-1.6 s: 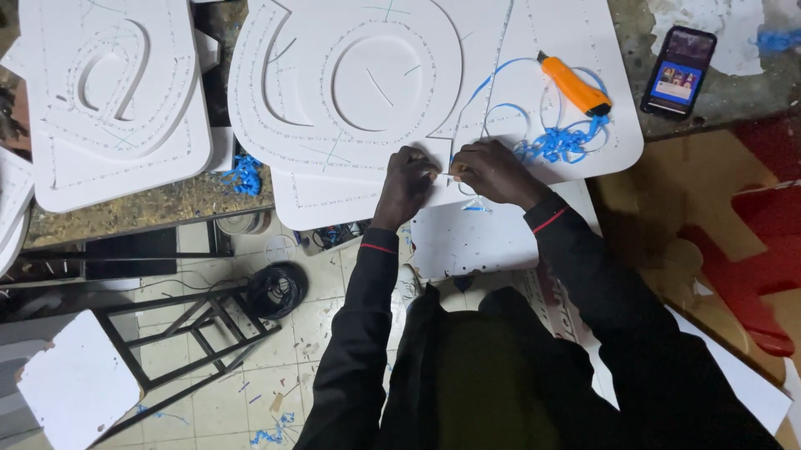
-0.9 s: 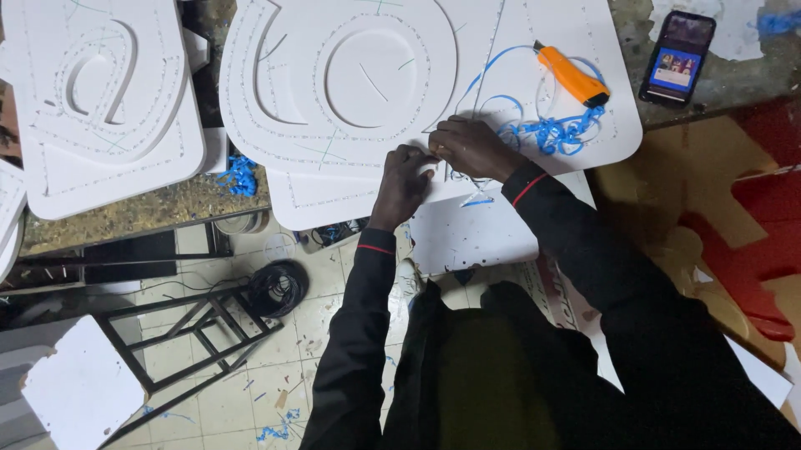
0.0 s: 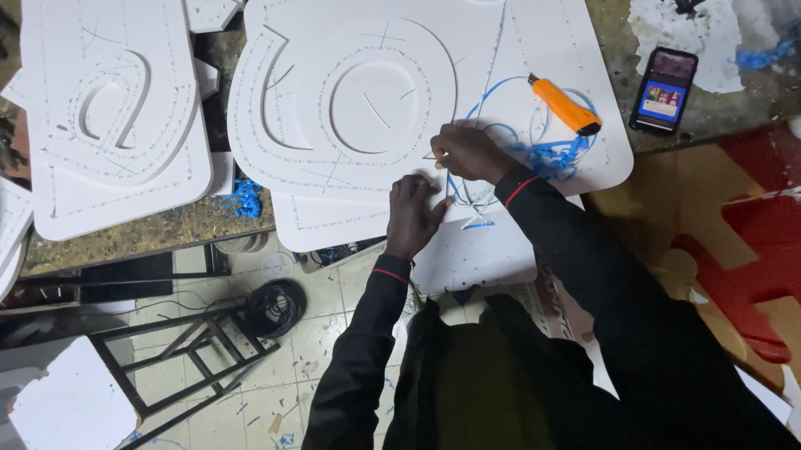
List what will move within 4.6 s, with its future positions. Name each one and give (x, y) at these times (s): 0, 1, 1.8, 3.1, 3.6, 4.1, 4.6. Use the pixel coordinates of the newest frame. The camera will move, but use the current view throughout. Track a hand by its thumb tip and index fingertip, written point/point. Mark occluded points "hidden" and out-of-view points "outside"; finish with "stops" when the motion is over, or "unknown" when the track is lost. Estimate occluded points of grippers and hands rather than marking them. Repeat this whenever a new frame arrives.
large white foam letter cutout: (343, 100) (338, 119) (451, 121) (453, 113) stops
LED strip with blue backing: (449, 179) (434, 196) (402, 195) (388, 183) stops
left hand: (450, 201)/(438, 190) (373, 217)/(355, 212) (358, 172)/(350, 157) (372, 200)/(371, 190) (369, 196)/(369, 187) (373, 197)/(370, 186) (377, 198)/(369, 187)
right hand: (440, 163)/(438, 157) (408, 203)/(403, 200) (401, 199)/(394, 200) (375, 189)/(378, 180) (375, 188)/(377, 177) (378, 180)/(376, 175) (375, 179)/(369, 157)

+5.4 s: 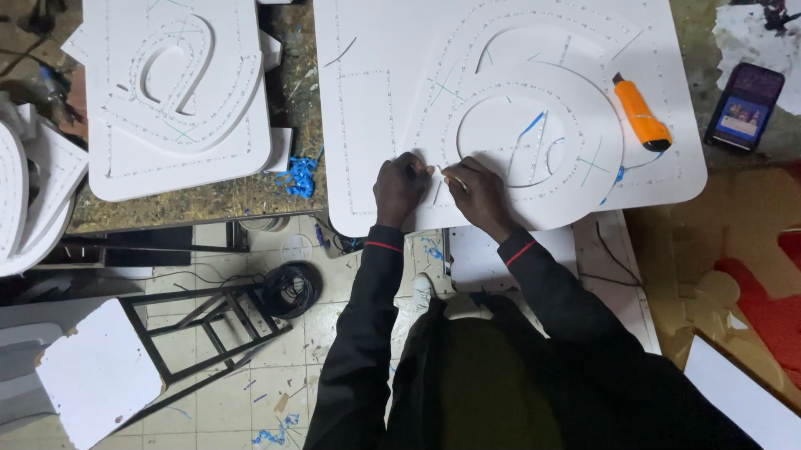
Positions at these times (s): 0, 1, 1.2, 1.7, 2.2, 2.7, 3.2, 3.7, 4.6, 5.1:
LED strip with blue backing: (448, 179) (443, 171) (443, 170) (465, 184) (503, 222) (468, 203) (466, 198) (469, 206) (513, 211) (513, 214)
left hand: (431, 168)/(422, 168) (432, 169)/(423, 165) (431, 167)/(424, 164) (436, 162)/(429, 164) (435, 162)/(424, 165) (444, 194)/(445, 176) (441, 195)/(447, 176) (460, 209)/(468, 191) (452, 190)/(459, 173) (482, 216)/(469, 181)
right hand: (448, 178)/(441, 173) (451, 180)/(439, 175) (451, 182)/(438, 174) (464, 192)/(458, 183) (588, 241)/(584, 239) (466, 216)/(464, 187) (472, 208)/(463, 201) (471, 209)/(462, 198) (530, 226)/(529, 228) (531, 220)/(539, 226)

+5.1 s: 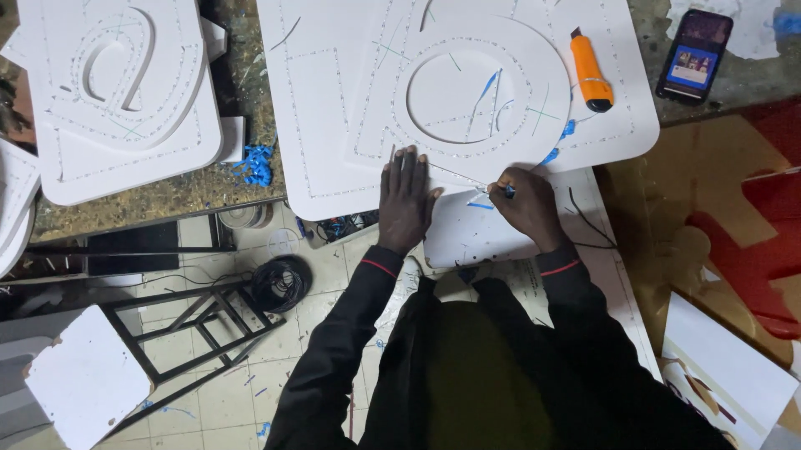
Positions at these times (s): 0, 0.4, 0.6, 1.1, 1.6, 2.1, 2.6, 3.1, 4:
large white foam letter cutout: (467, 70) (467, 70) (467, 70) (442, 65) (391, 76) (378, 83) stops
LED strip with blue backing: (473, 184) (481, 184) (487, 185) (492, 181) (497, 141) (441, 186) (431, 186) (423, 176) (445, 162)
left hand: (442, 189)/(426, 154) (462, 194)/(452, 163) (476, 204)/(483, 155) (451, 194)/(448, 142) (415, 196)/(408, 151) (388, 177)/(379, 157) (401, 177)/(386, 158) (400, 177)/(387, 161) (413, 194)/(411, 178)
right hand: (492, 189)/(500, 194) (493, 187)/(500, 193) (495, 186)/(497, 191) (503, 191)/(501, 181) (569, 117)/(569, 110) (449, 162)/(448, 142) (429, 191)/(432, 188) (429, 174)/(423, 178) (451, 156)/(446, 154)

